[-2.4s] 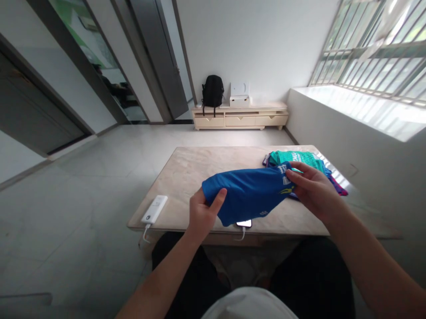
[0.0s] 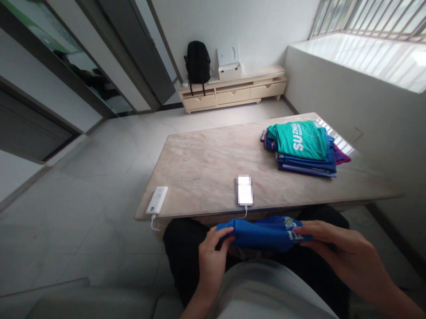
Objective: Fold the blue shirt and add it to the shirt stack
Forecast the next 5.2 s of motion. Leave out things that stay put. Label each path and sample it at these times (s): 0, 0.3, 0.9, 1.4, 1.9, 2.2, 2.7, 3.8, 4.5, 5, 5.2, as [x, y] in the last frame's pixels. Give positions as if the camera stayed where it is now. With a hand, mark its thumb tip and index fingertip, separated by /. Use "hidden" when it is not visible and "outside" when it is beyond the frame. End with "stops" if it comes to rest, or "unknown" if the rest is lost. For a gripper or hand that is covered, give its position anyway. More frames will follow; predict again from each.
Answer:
blue printed shirt: [261, 234] [261, 236] [259, 232] [275, 202] [331, 66] [302, 133] [295, 138] [277, 136] [192, 146] stops
stack of folded shirts: [303, 147] [303, 147] [303, 147] [303, 147] [303, 147] [303, 147] [303, 147] [277, 144] [195, 158] [192, 156] [197, 160]
left hand: [231, 234]/[232, 230] [229, 231]/[233, 231] [225, 235]/[232, 236] [248, 167]/[252, 164] [301, 70]/[303, 68] [290, 149]/[287, 150] [288, 134]/[284, 128] [269, 135]/[266, 128] [184, 149]/[181, 143] [184, 136]/[182, 129] [194, 152]/[192, 146]
right hand: [303, 238]/[295, 232] [299, 243]/[290, 238] [300, 226]/[295, 226] [310, 169]/[311, 169] [405, 29]/[379, 44] [324, 151]/[320, 149] [301, 131]/[312, 126] [281, 134]/[296, 131] [196, 144]/[208, 137] unknown

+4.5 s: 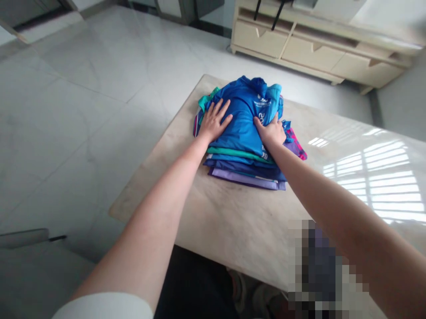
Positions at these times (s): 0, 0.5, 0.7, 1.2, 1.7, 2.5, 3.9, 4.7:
blue printed shirt: [244, 117] [255, 121] [248, 123] [256, 119] [250, 115] [253, 116] [256, 259] [264, 261]
stack of folded shirts: [245, 144] [256, 149] [249, 152] [254, 142] [246, 137] stops
left hand: [230, 116]/[227, 100] [261, 95]/[258, 73] [252, 135]/[250, 118] [257, 134]/[253, 116] [250, 130]/[251, 118] [246, 124]/[246, 117] [267, 217]/[263, 218] [276, 235]/[257, 257]

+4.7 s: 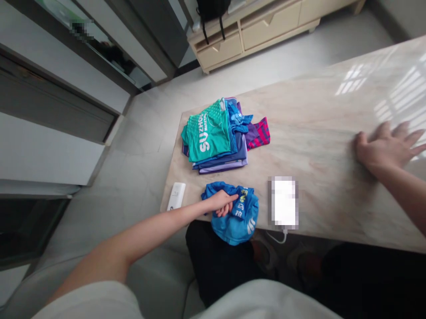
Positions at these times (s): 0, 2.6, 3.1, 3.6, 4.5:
blue printed shirt: [233, 213] outside outside outside [283, 313]
left hand: [240, 196]/[230, 212] outside outside outside/[284, 317] [258, 289]/[257, 290]

